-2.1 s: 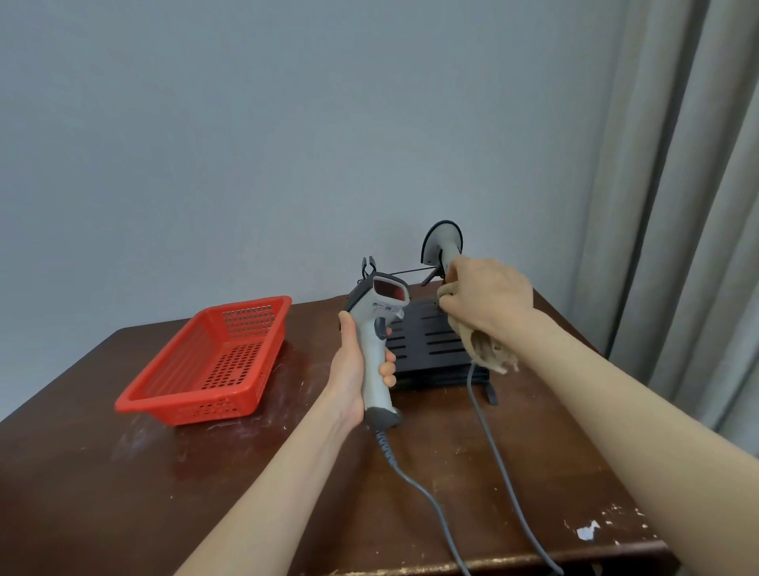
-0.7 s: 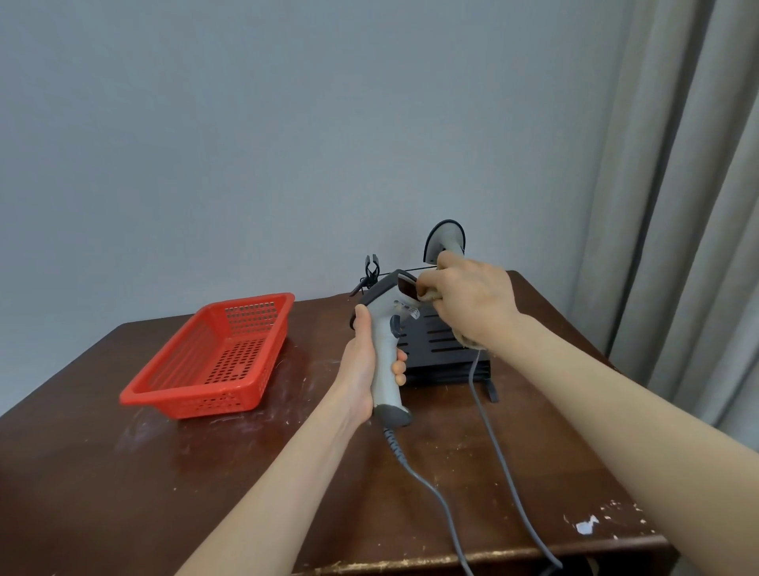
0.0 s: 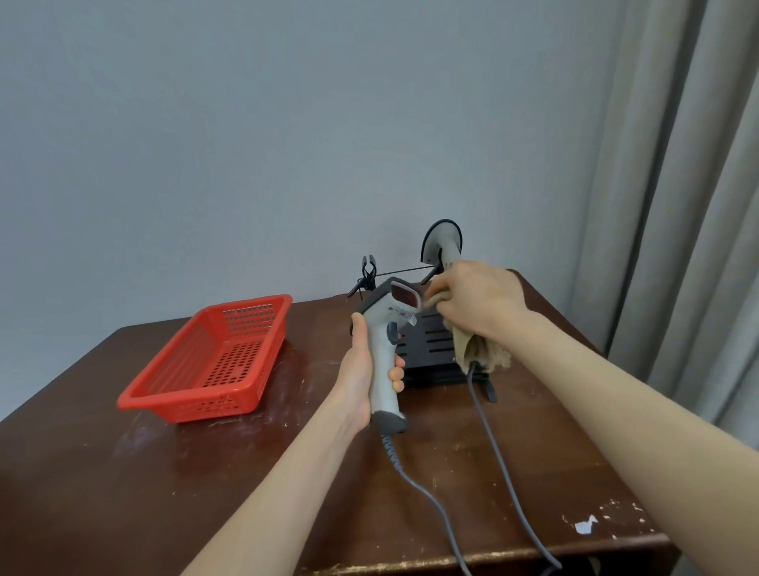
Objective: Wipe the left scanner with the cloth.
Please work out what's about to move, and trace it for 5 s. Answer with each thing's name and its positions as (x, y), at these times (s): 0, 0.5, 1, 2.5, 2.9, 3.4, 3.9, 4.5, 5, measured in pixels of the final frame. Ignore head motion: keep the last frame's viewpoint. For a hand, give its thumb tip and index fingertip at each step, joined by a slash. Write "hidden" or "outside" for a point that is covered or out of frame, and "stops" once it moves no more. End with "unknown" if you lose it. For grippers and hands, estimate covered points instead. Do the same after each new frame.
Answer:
beige cloth: (476, 346) (454, 342) (453, 342) (439, 338) (446, 341) (430, 336) (458, 341) (454, 340) (452, 338)
right hand: (438, 291)/(418, 292) (421, 282)/(403, 283) (421, 288)/(417, 287) (404, 284)/(393, 279) (417, 281)/(410, 281) (401, 284)/(393, 285) (423, 282)/(411, 280) (422, 293)/(407, 296) (414, 278)/(406, 277)

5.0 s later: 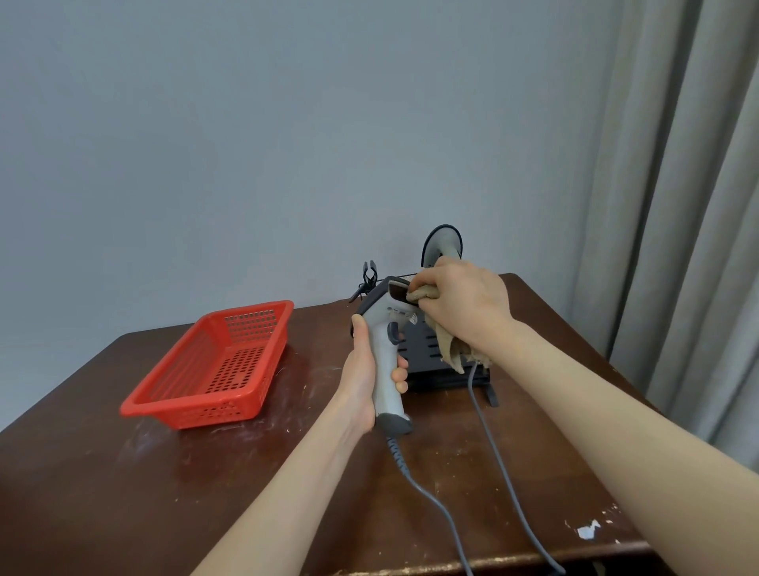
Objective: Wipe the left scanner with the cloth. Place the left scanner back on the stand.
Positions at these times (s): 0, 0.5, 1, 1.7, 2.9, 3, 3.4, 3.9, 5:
grey barcode scanner: (383, 344) (374, 347) (387, 348) (383, 346) (386, 352) (386, 352) (385, 351) (384, 352) (366, 323)
beige cloth: (453, 343) (478, 338) (444, 342) (460, 340) (467, 352) (453, 350) (440, 355) (469, 355) (438, 427)
left hand: (360, 312)/(406, 341) (342, 317)/(397, 341) (356, 313)/(406, 352) (353, 313)/(404, 346) (362, 317)/(407, 348) (365, 316)/(410, 349) (363, 315)/(411, 351) (361, 317)/(406, 348) (364, 298)/(375, 315)
right hand: (415, 283)/(407, 283) (441, 286)/(438, 286) (409, 281)/(408, 276) (418, 282)/(411, 282) (435, 291)/(429, 290) (423, 289)/(416, 285) (417, 296)/(408, 293) (433, 292)/(424, 293) (420, 392)/(396, 371)

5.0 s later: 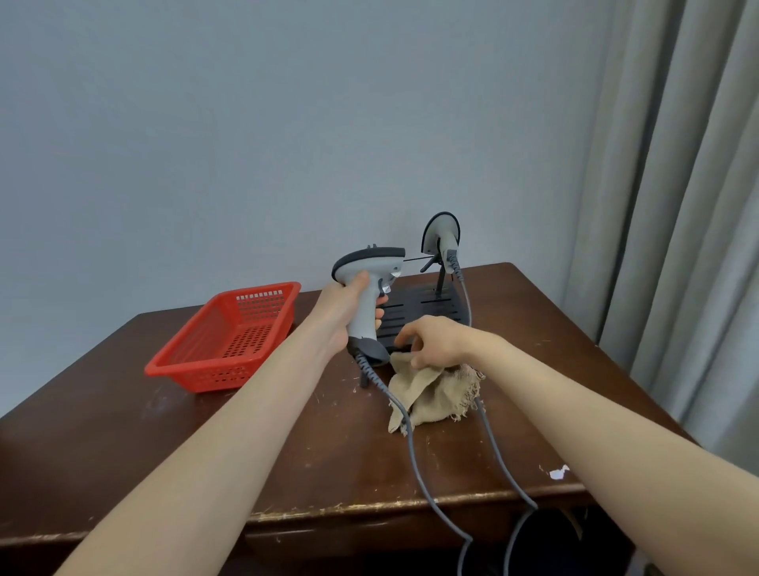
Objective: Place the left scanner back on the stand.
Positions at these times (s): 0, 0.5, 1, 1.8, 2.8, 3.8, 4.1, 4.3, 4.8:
grey barcode scanner: (368, 295) (376, 293) (382, 237) (377, 214) (377, 226) (369, 238) stops
beige cloth: (432, 391) (412, 398) stops
left hand: (367, 271)/(376, 288) (375, 277)/(384, 292) (385, 247)/(388, 243) (389, 281)/(343, 259) (382, 289)/(366, 284) stops
right hand: (416, 359)/(394, 341) (416, 373)/(390, 356) (368, 247)/(375, 272) (373, 214)/(381, 230) (379, 222)/(383, 234) (370, 233)/(382, 227) (371, 236)/(372, 236) (372, 236)/(376, 241) (370, 235)/(377, 241)

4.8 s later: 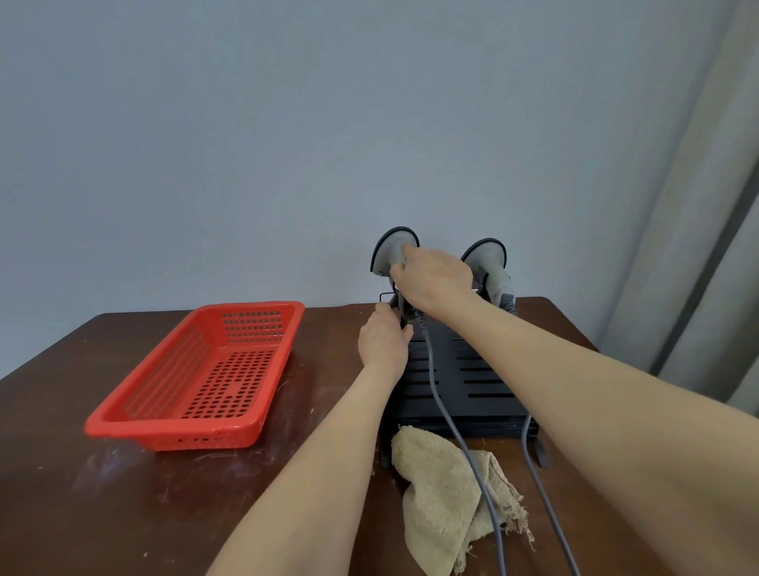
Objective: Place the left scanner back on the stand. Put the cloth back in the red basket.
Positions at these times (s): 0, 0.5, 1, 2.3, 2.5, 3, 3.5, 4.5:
beige cloth: (452, 494) (452, 494) (452, 494) (452, 494) (452, 494) (452, 494) (460, 502) (386, 320)
left hand: (408, 321)/(386, 315) (406, 324)/(387, 317) (404, 325)/(388, 312) (393, 312)/(370, 297) (373, 310)/(364, 305) (415, 424)/(394, 422) (423, 467)/(412, 459) (375, 268)/(390, 268)
right hand: (405, 261)/(412, 269) (410, 273)/(410, 277) (399, 290)/(408, 280) (399, 278)/(416, 274) (416, 272)/(434, 270) (471, 383)/(468, 389) (460, 470)/(456, 454) (412, 296)/(428, 301)

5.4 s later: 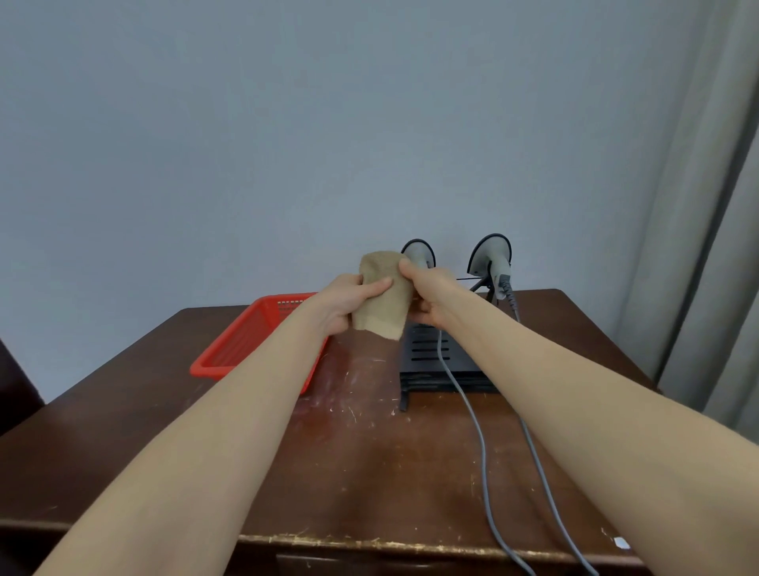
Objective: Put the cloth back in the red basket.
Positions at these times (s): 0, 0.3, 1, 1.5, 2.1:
beige cloth: (383, 295) (365, 297) (303, 300) (286, 348) (299, 352)
left hand: (392, 280)/(392, 287) (374, 276)/(370, 287) (301, 281)/(295, 280) (282, 343)/(274, 327) (308, 348)/(307, 334)
right hand: (394, 265)/(401, 277) (376, 279)/(396, 278) (316, 297)/(322, 284) (324, 310)/(322, 299) (333, 316)/(337, 310)

